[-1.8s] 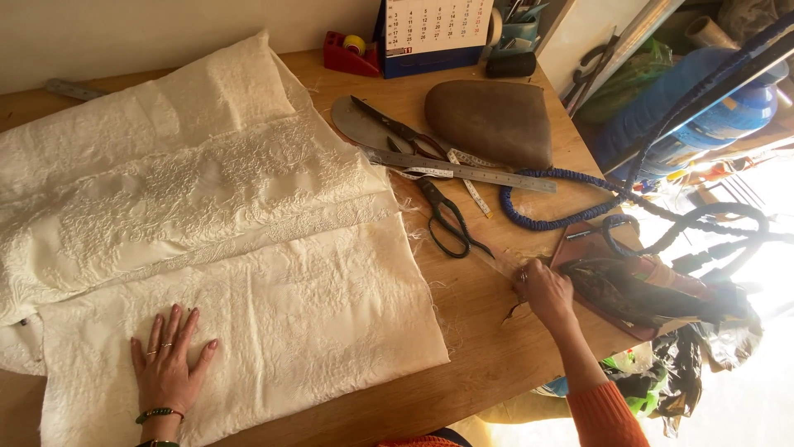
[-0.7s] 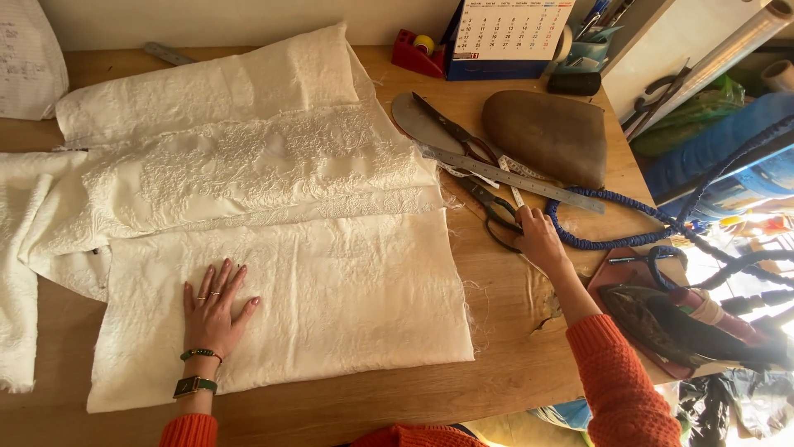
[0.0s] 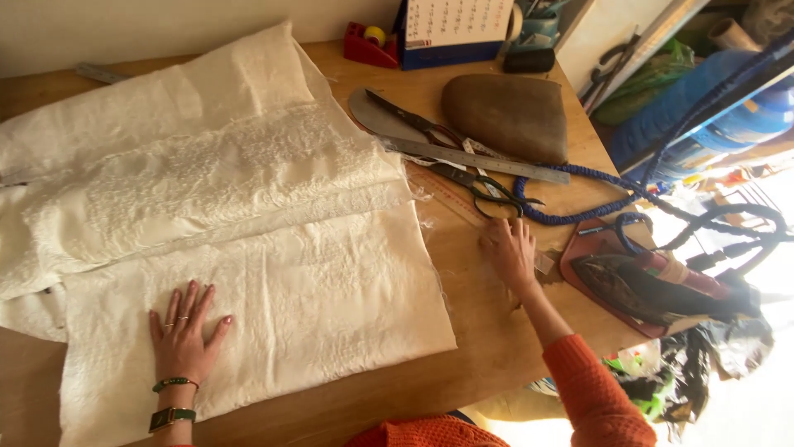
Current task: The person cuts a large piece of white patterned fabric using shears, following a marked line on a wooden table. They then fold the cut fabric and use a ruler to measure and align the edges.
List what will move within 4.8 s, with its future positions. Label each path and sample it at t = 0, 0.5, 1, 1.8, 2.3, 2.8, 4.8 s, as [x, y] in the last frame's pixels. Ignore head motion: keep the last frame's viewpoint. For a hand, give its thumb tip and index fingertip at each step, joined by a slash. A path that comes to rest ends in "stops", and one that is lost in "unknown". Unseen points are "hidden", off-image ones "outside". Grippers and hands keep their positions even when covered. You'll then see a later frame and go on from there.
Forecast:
clear plastic ruler with red markings: [494, 231] [512, 280] [503, 269] [330, 388] [338, 416] [344, 416] hidden
left hand: [229, 321]/[213, 287] [227, 318]/[211, 285] [229, 317]/[210, 287] [269, 352]/[274, 333] [307, 328]/[314, 295] [307, 329]/[318, 298] [299, 332]/[303, 295]
right hand: [483, 241]/[495, 223] [524, 311]/[539, 311] outside outside outside outside unknown

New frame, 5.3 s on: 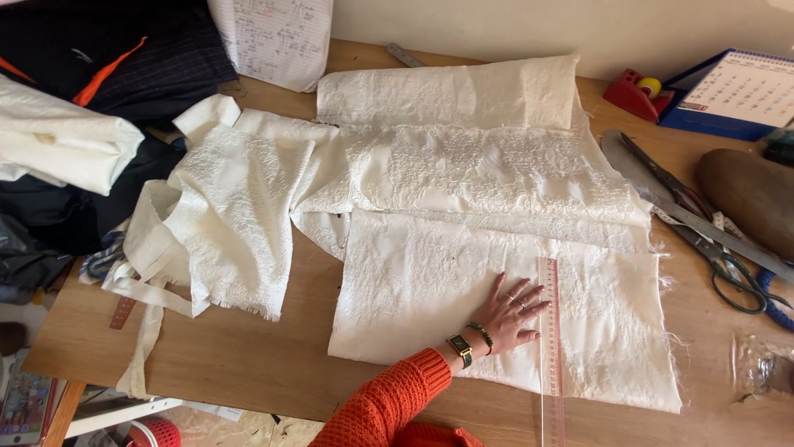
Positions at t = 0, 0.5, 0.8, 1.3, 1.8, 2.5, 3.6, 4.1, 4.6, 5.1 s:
clear plastic ruler with red markings: hidden [552, 404] [548, 415] [551, 425] [552, 426] [551, 426] [552, 426] [663, 421] [723, 362] [734, 354]
left hand: [538, 336]/[547, 304] [546, 338]/[555, 303] [543, 334]/[552, 302] [543, 336]/[554, 306] [544, 337]/[555, 306] [544, 336]/[557, 311] [545, 336]/[557, 312] [503, 308]/[505, 287] [341, 334]/[329, 326] [337, 327]/[326, 332]

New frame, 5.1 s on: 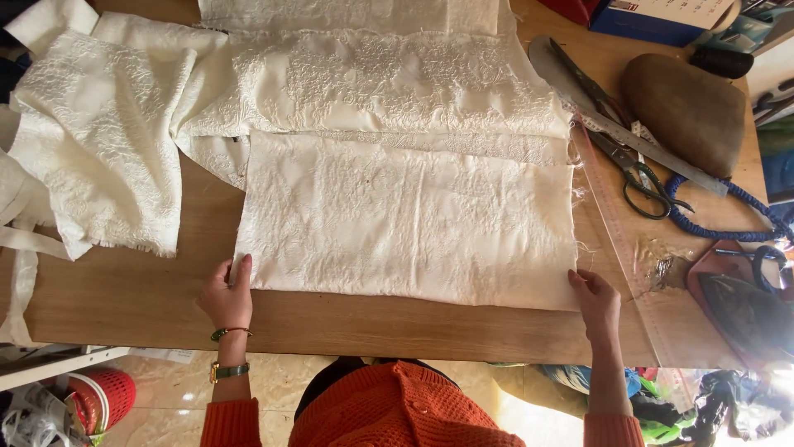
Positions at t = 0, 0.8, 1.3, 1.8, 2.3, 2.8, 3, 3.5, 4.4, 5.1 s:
clear plastic ruler with red markings: [624, 255] [624, 255] [624, 255] [624, 255] [624, 255] [624, 255] [624, 255] [624, 255] [487, 319] [493, 323]
folded white patterned fabric piece: [409, 221] [410, 232] [389, 240] [394, 226] [390, 232] [414, 223] [405, 227] stops
left hand: [249, 259]/[240, 265] [278, 251]/[255, 235] [524, 198]/[534, 170] [551, 210]/[538, 200] [552, 203]/[547, 189] [439, 262]/[431, 221] [394, 274]/[376, 234] [388, 277]/[365, 235] [442, 313]/[458, 276] [442, 310]/[459, 277]
right hand: [568, 272]/[574, 271] [575, 278]/[586, 272] [555, 234]/[573, 233] [547, 230]/[555, 234] [550, 230]/[560, 244] [536, 270]/[553, 243] [511, 282]/[527, 249] [605, 263]/[634, 249] [483, 364]/[494, 340] [474, 362]/[487, 340]

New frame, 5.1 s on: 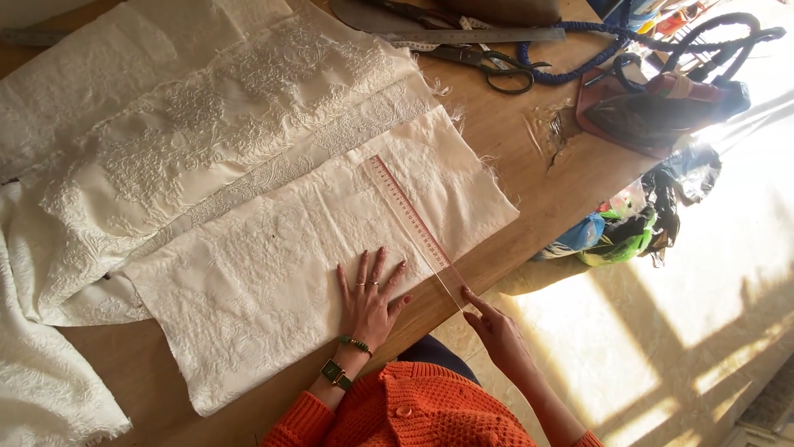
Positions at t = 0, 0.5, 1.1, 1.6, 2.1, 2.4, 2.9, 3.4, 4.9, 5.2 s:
clear plastic ruler with red markings: [453, 283] [449, 284] [509, 191] [499, 167] stops
folded white patterned fabric piece: [320, 255] [320, 255] [320, 255] [320, 255] [323, 259] [326, 253] [325, 254] [319, 254] [339, 245] [343, 244]
left hand: [410, 295]/[405, 258] [411, 296]/[404, 259] [409, 301]/[402, 267] [387, 302]/[377, 269] [206, 384]/[181, 391] [217, 376]/[184, 386] [218, 370]/[183, 373] [342, 301]/[317, 271] [265, 345]/[232, 324] [212, 382]/[183, 366]
right hand: [466, 316]/[464, 290] [465, 317]/[463, 291] [529, 203]/[533, 182] [512, 146]/[516, 133] [494, 183]/[496, 165] [494, 185]/[495, 169] [490, 188]/[494, 168] [321, 340]/[310, 289] [372, 275]/[376, 230] [377, 265]/[375, 225]

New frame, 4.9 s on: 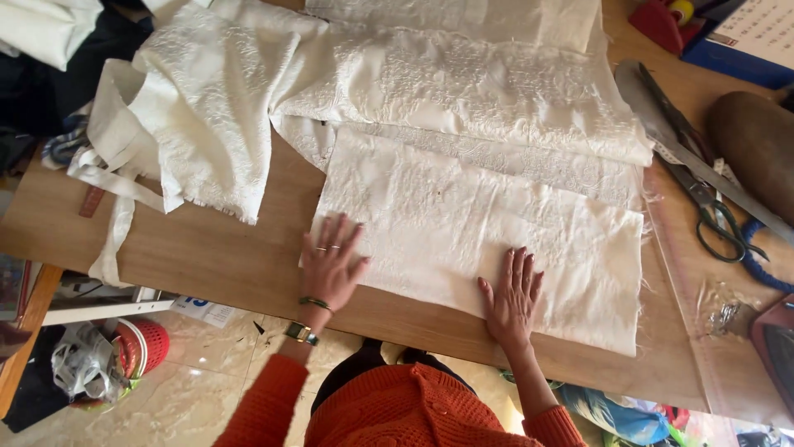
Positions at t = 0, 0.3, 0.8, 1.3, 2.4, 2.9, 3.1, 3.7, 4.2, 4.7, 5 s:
clear plastic ruler with red markings: [680, 298] [680, 298] [680, 298] [680, 298] hidden hidden hidden [677, 286] [553, 324] [501, 332] [501, 332]
left hand: [368, 255]/[362, 221] [314, 246]/[307, 218] [324, 253]/[312, 239] [329, 257]/[318, 245] [469, 283]/[462, 252] [429, 282]/[411, 248] [394, 277]/[372, 246] [390, 272]/[371, 239] [443, 251]/[450, 227] [501, 256]/[510, 224] [499, 257]/[510, 228]
right hand: [478, 280]/[510, 253] [492, 278]/[515, 249] [587, 275]/[607, 258] [630, 290]/[656, 279] [587, 256]/[595, 247] [507, 277]/[520, 245] [522, 288]/[535, 290] [666, 292]/[687, 287] [535, 356]/[553, 333] [481, 352]/[502, 339] [483, 365]/[501, 353]

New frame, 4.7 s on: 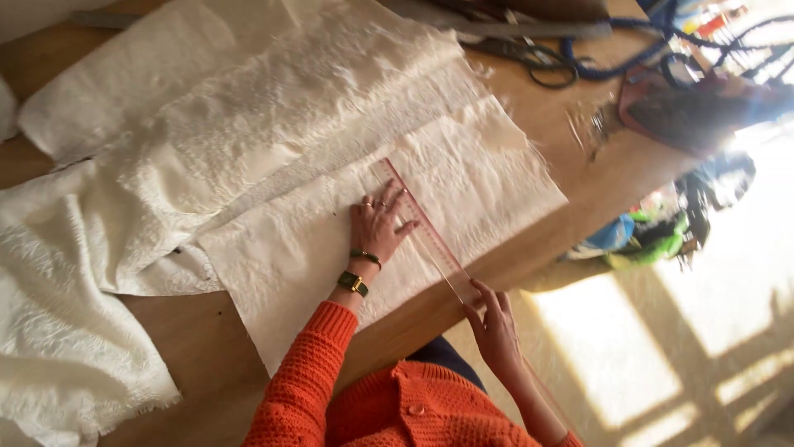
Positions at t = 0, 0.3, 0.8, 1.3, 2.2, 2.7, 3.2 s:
clear plastic ruler with red markings: [464, 288] [462, 290] [460, 291] [461, 289] [466, 288] [580, 178] [565, 134]
left hand: [420, 220]/[405, 188] [418, 222]/[407, 192] [420, 226]/[406, 190] [418, 227]/[407, 195] [415, 224]/[396, 184] [420, 246]/[402, 209] [430, 246]/[405, 209]
right hand: [467, 308]/[473, 283] [477, 315]/[481, 292] [478, 321]/[477, 298] [477, 322]/[476, 296] [488, 320]/[487, 299] [564, 181]/[575, 155] [543, 111]/[543, 98]

